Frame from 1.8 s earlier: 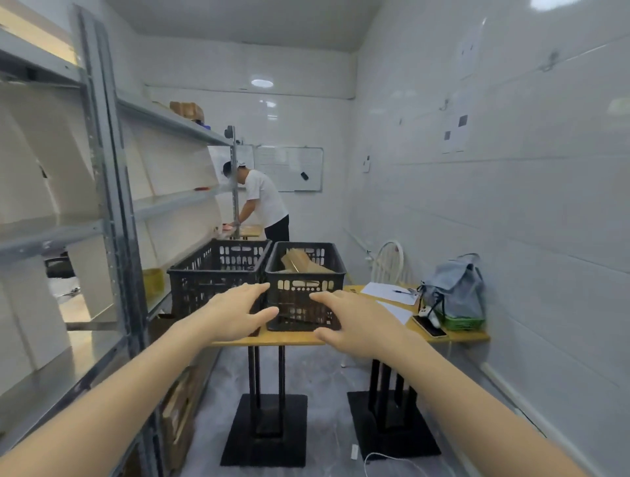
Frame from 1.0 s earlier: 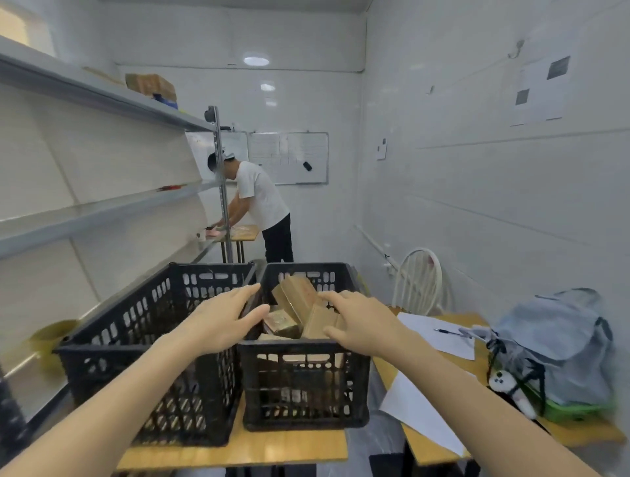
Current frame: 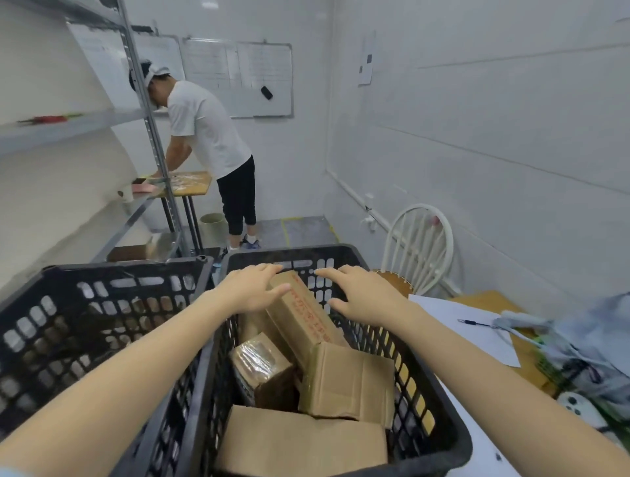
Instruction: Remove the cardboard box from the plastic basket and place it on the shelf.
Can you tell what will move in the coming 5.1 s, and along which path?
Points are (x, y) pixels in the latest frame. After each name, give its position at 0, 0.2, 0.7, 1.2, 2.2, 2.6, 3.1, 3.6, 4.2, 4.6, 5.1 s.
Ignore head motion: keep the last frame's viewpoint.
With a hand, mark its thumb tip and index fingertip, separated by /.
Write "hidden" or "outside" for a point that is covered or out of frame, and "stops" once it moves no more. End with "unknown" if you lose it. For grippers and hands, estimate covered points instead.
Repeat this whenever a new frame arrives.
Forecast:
long cardboard box with red print: (300, 320) (300, 320) (300, 320) (297, 313) (292, 315) (296, 315) (290, 316) (293, 315) (292, 317) (285, 309) (276, 312)
left hand: (291, 282)/(283, 260) (290, 275)/(284, 257) (291, 282)/(283, 263) (280, 295)/(279, 257) (304, 273)/(288, 252) (309, 268)/(301, 261) (295, 282)/(282, 273) (274, 255)/(275, 260) (287, 247)/(279, 256) (273, 256)/(257, 261) (280, 268)/(255, 254)
right hand: (326, 291)/(313, 259) (312, 290)/(298, 263) (307, 306)/(300, 278) (316, 319)/(322, 290) (308, 317)/(318, 291) (312, 311)/(322, 283) (305, 325)/(324, 284) (314, 298)/(314, 281) (286, 274)/(305, 250) (280, 311)/(300, 264) (270, 328)/(293, 264)

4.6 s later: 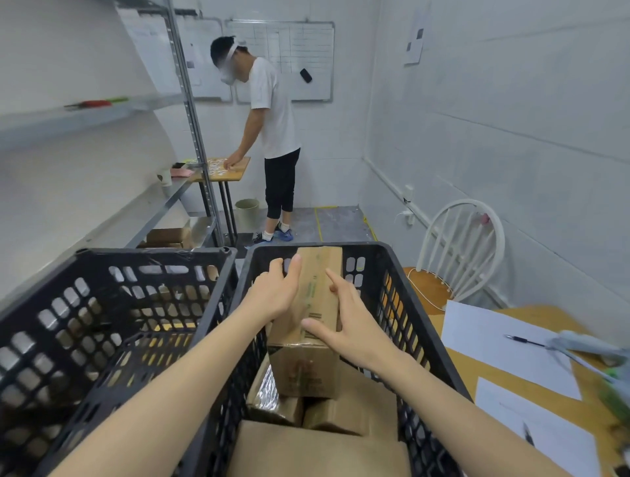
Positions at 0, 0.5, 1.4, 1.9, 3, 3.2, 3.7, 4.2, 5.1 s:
long cardboard box with red print: (306, 317) (296, 321) (347, 344) (355, 337) (344, 319) (344, 303) (329, 292) (295, 257) (191, 321)
left hand: (297, 255)/(281, 257) (304, 270)/(279, 251) (295, 301)/(286, 280) (334, 318)/(316, 298) (358, 333)/(333, 292) (354, 343)/(322, 277) (347, 337)/(310, 264) (311, 318)/(262, 229) (262, 399)/(86, 263)
right hand: (300, 319)/(326, 266) (288, 337)/(319, 266) (311, 316)/(332, 272) (351, 323)/(374, 293) (338, 343)/(363, 282) (339, 327)/(364, 268) (333, 315)/(351, 253) (327, 285)/(343, 223) (281, 336)/(248, 240)

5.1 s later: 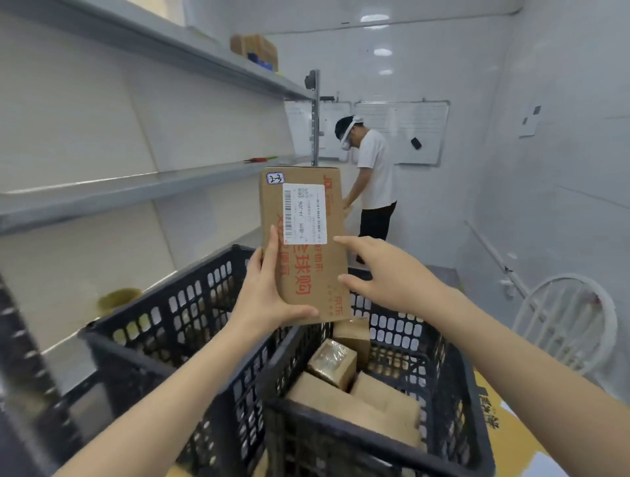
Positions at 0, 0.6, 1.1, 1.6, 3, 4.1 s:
long cardboard box with red print: (305, 244) (6, 352) hidden hidden hidden hidden
left hand: (322, 312)/(271, 223) (158, 416)/outside unknown
right hand: (337, 274)/(332, 228) (188, 331)/(187, 229) unknown

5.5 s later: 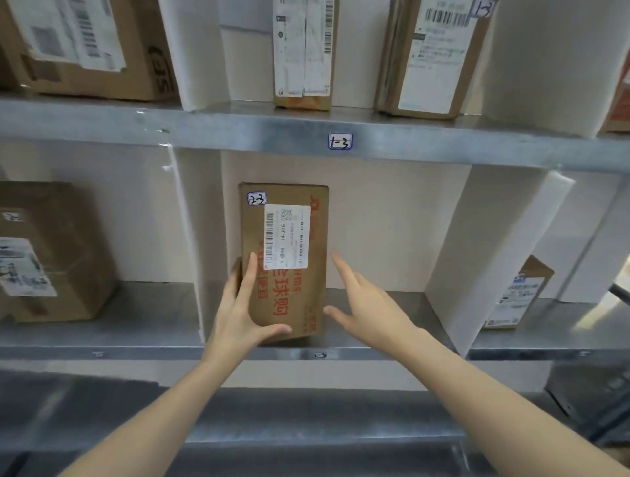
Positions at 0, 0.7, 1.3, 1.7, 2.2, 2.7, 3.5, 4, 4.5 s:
long cardboard box with red print: (285, 261) (283, 260) (275, 254) (268, 255) (267, 247) (267, 247) hidden hidden hidden
left hand: (294, 328)/(250, 250) (285, 321)/(244, 262) (270, 318)/(237, 266) (266, 312)/(233, 267) (361, 303)/(346, 241) outside unknown
right hand: (322, 305)/(332, 245) (295, 311)/(305, 261) (289, 321)/(296, 272) (294, 312)/(299, 269) (395, 302)/(390, 246) outside unknown

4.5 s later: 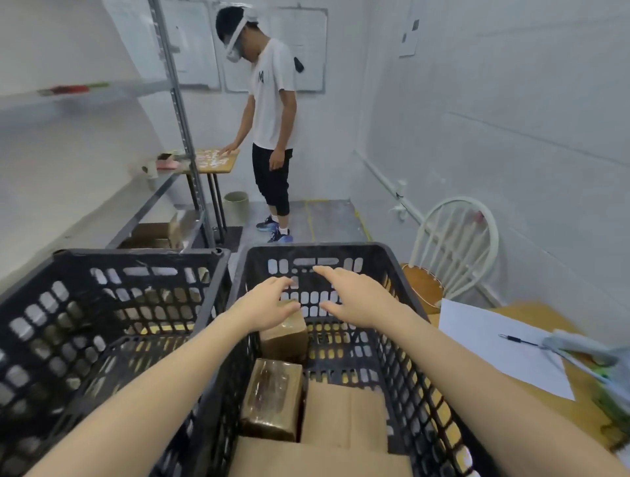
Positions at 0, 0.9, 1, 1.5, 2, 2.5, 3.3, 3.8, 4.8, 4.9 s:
small cardboard box labeled 1-4: (285, 336) (285, 330) (285, 331) (297, 332) (311, 310) (316, 330) (316, 331) (316, 327) (319, 321) (320, 321)
left hand: (301, 302)/(293, 278) (283, 304)/(271, 292) (282, 305)/(268, 295) (291, 304)/(269, 297) (303, 291)/(282, 293) (306, 316)/(292, 316) (309, 328)/(288, 313) (314, 324)/(294, 300) (321, 318)/(308, 301) (318, 321)/(310, 303)
right hand: (318, 297)/(313, 260) (295, 312)/(287, 290) (294, 313)/(287, 290) (297, 315)/(296, 288) (313, 308)/(326, 276) (319, 336)/(338, 295) (318, 333)/(339, 289) (322, 333)/(339, 293) (303, 342)/(341, 284) (300, 344)/(341, 285)

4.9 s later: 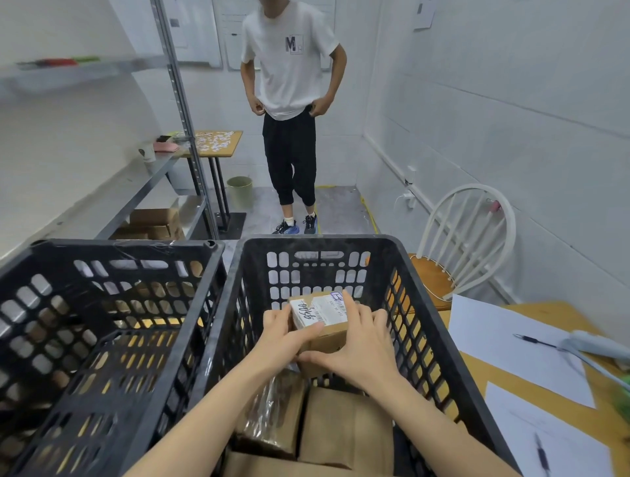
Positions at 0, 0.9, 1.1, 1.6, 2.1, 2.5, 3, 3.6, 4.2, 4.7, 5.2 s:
small cardboard box labeled 1-4: (322, 325) (316, 314) (316, 316) (319, 316) (316, 309) (295, 266) (190, 244) hidden hidden hidden hidden
left hand: (320, 324)/(312, 303) (317, 325)/(295, 304) (315, 337)/(290, 311) (321, 337)/(291, 278) (316, 330)/(286, 272) (295, 292)/(257, 226) (200, 285)/(90, 174) unknown
right hand: (300, 350)/(347, 284) (313, 359)/(344, 280) (321, 356)/(342, 277) (328, 351)/(347, 273) (332, 349)/(342, 266) (335, 286)/(325, 237) (283, 282)/(264, 185) unknown

